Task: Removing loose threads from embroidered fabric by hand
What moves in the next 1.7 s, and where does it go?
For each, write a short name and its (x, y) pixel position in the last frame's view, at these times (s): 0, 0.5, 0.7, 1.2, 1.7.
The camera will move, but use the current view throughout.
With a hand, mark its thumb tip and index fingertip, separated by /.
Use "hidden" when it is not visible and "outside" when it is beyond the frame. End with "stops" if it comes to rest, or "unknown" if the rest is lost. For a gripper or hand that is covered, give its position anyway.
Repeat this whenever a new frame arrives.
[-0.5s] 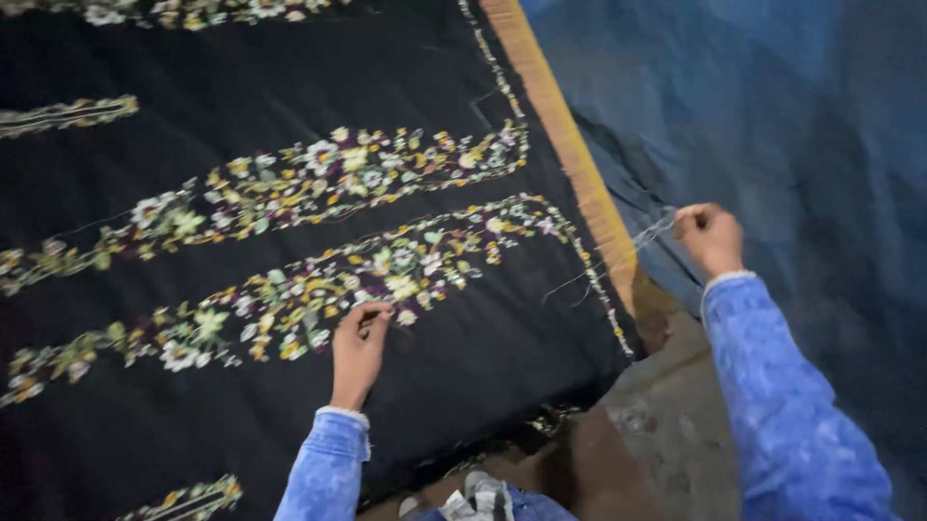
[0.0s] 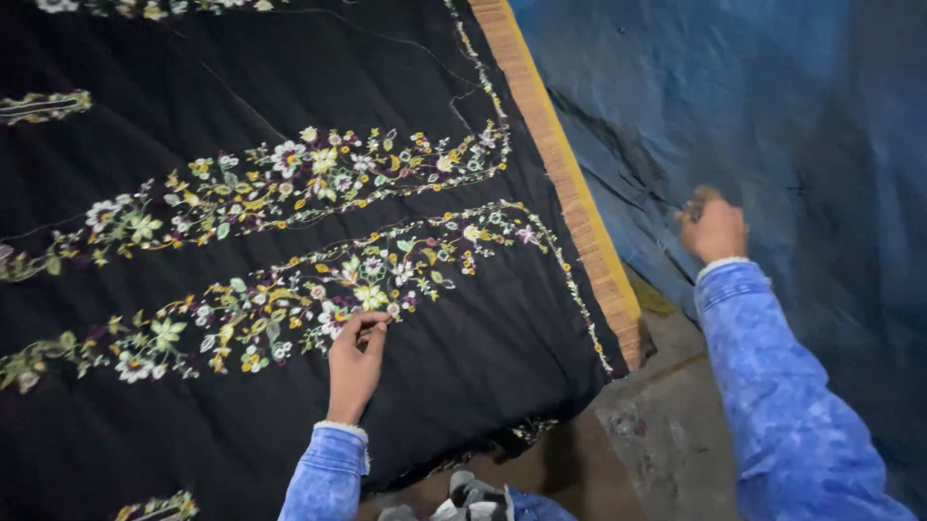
left hand: (380, 324)/(387, 317) (318, 356)/(290, 330) (334, 370)/(298, 343) (384, 344)/(388, 336) (383, 313)/(381, 308)
right hand: (683, 214)/(695, 197) (433, 323)/(434, 288) (446, 316)/(458, 277) (397, 319)/(391, 288) (401, 324)/(389, 292)

